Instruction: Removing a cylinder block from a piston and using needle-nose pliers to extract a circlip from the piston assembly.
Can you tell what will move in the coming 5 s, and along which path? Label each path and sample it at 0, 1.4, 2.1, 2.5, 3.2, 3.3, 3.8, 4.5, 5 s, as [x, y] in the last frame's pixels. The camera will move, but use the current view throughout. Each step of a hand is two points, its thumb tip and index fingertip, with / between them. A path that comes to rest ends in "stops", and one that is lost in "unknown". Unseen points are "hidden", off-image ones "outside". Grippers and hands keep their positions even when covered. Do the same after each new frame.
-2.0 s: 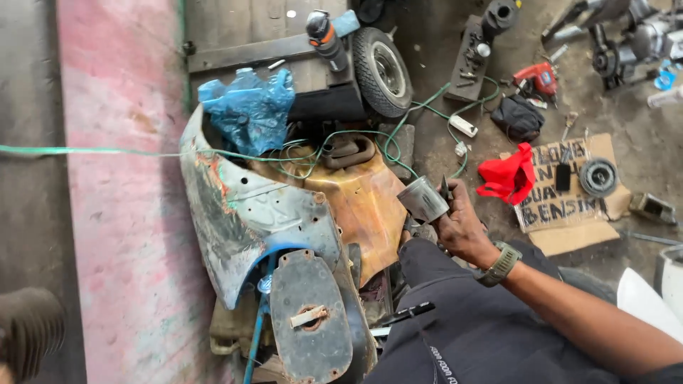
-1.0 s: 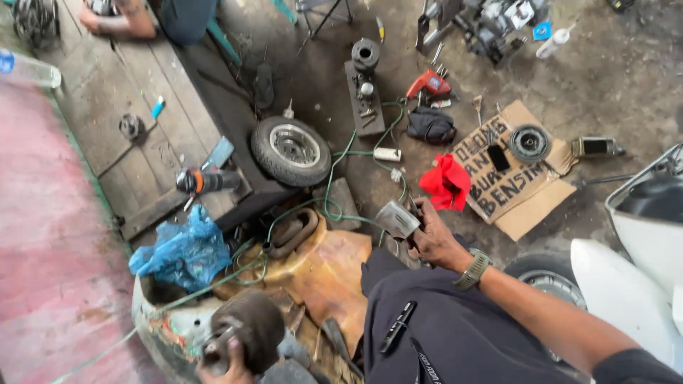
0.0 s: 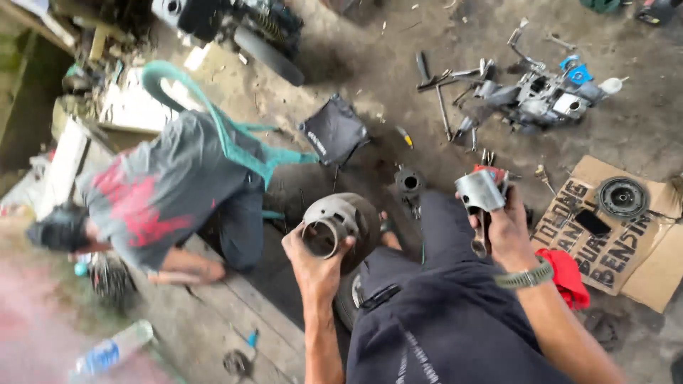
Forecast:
large finned cylinder block with sleeve: [340, 227] outside outside outside [403, 33] [398, 40] [395, 96] [396, 90] [398, 64]
piston with connecting rod: [480, 195] outside [444, 32] [432, 52] [414, 158] [398, 171] [371, 209] [380, 200] [391, 205]
needle-nose pliers: hidden hidden hidden hidden hidden hidden [366, 215] [374, 206] [385, 212]
left hand: [359, 243]/[315, 230] outside outside outside unknown
right hand: [487, 184]/[487, 192] [465, 1]/[476, 4] [440, 36]/[448, 39] [430, 57]/[439, 58] [418, 160]/[421, 162] [403, 175]/[406, 180] [369, 209]/[367, 215] [374, 197]/[377, 204] [392, 206]/[391, 211]

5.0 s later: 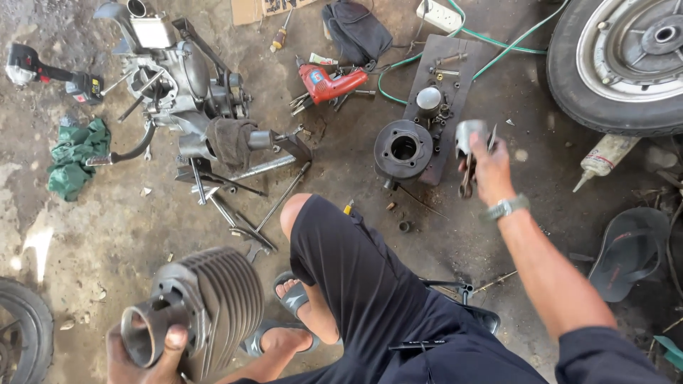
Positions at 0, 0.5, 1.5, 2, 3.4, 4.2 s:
large finned cylinder block with sleeve: [200, 313] [190, 317] [196, 312] [199, 325] [208, 317] [184, 307]
piston with connecting rod: [471, 143] [434, 68] [427, 77] stops
small dark cylinder block: [402, 149] [402, 149] [402, 149] [400, 153] [473, 167] [481, 165]
left hand: [184, 326]/[148, 324] [193, 328]/[162, 330] [184, 308]/[157, 321] [191, 323]/[165, 332] [195, 315]/[166, 326] [171, 302]/[146, 316]
right hand: [471, 136]/[479, 138] [423, 85]/[442, 56] [417, 92]/[435, 86] [404, 150]/[433, 151] [495, 170]/[502, 178] [513, 160]/[518, 170]

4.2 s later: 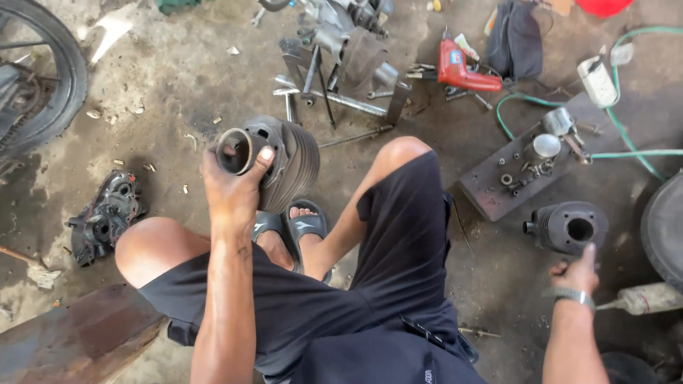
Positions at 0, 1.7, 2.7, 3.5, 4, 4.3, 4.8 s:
large finned cylinder block with sleeve: [272, 161] [170, 86] [253, 115] [302, 125] [307, 139] [313, 145] [331, 169]
small dark cylinder block: [571, 228] [312, 89] hidden hidden hidden hidden hidden
left hand: [270, 149]/[237, 146] [181, 86]/[146, 72] [214, 91]/[197, 90] [203, 70]/[243, 76] [252, 149]/[236, 100] [252, 149]/[243, 106] [252, 147]/[250, 119]

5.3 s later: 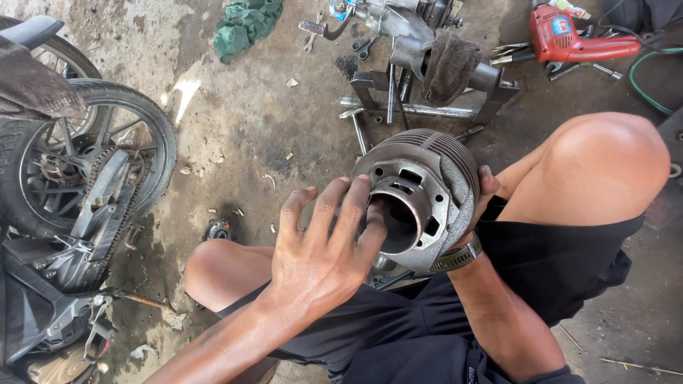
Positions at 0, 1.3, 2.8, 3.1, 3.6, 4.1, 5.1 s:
large finned cylinder block with sleeve: [418, 199] [439, 205] [427, 224] [430, 228] outside outside outside
left hand: [368, 214]/[370, 218] [427, 249]/[370, 216] [411, 264]/[354, 236] [399, 262]/[340, 240] [481, 203]/[445, 148] unknown
right hand: [479, 170]/[430, 152] [470, 159]/[448, 160] [458, 171]/[432, 173] [465, 171]/[433, 164] outside outside [611, 177]/outside

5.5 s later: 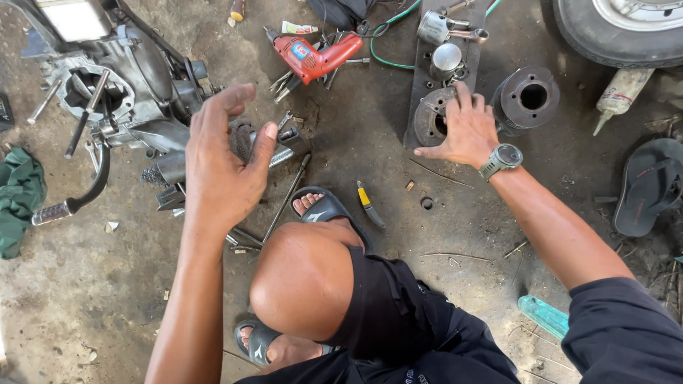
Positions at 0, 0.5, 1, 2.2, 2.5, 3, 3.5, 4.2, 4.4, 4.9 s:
silver piston without rod: [446, 60] [446, 60] [445, 55] [58, 351] outside [95, 359] [121, 369] [160, 351] [174, 340] [179, 347]
needle-nose pliers: hidden hidden hidden outside outside [46, 347] [63, 363] [168, 328] [156, 325] [148, 350]
left hand: [272, 127]/[253, 92] [256, 109]/[273, 129] [274, 131]/[281, 128] outside/[25, 362] outside outside/[63, 353] outside/[66, 379] outside/[113, 348] outside/[129, 338] outside/[129, 339]
right hand: [415, 152]/[454, 115] [430, 117]/[463, 118] [426, 74]/[461, 46] outside outside [74, 348]/[47, 341] [69, 371]/[58, 347] [136, 280]/[168, 309] [154, 279]/[136, 298] [156, 324]/[143, 323]

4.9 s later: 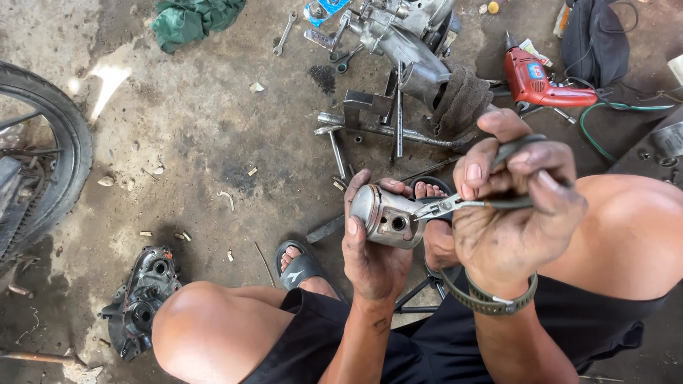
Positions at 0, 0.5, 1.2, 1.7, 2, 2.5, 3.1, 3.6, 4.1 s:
silver piston without rod: [386, 217] [389, 219] [367, 213] [390, 211] [390, 206] [404, 209] [402, 210] [400, 209] [391, 209]
needle-nose pliers: [475, 195] [467, 222] [489, 202] [527, 191] [502, 183] [504, 206] [471, 218] [469, 220] [459, 225]
left hand: [354, 222]/[368, 177] [352, 228]/[371, 185] [326, 217]/[350, 184] [357, 214]/[376, 183] [354, 212]/[373, 179] [375, 221]/[377, 186] [376, 224]/[376, 188] [378, 227]/[376, 188] [374, 231]/[364, 193]
right hand: [538, 179]/[520, 169] [519, 230]/[539, 203] [498, 215]/[505, 217] [523, 182]/[521, 189] [487, 172]/[523, 184] [539, 212]/[575, 199] [502, 221]/[520, 218] [498, 223]/[519, 217] [492, 233]/[514, 232]

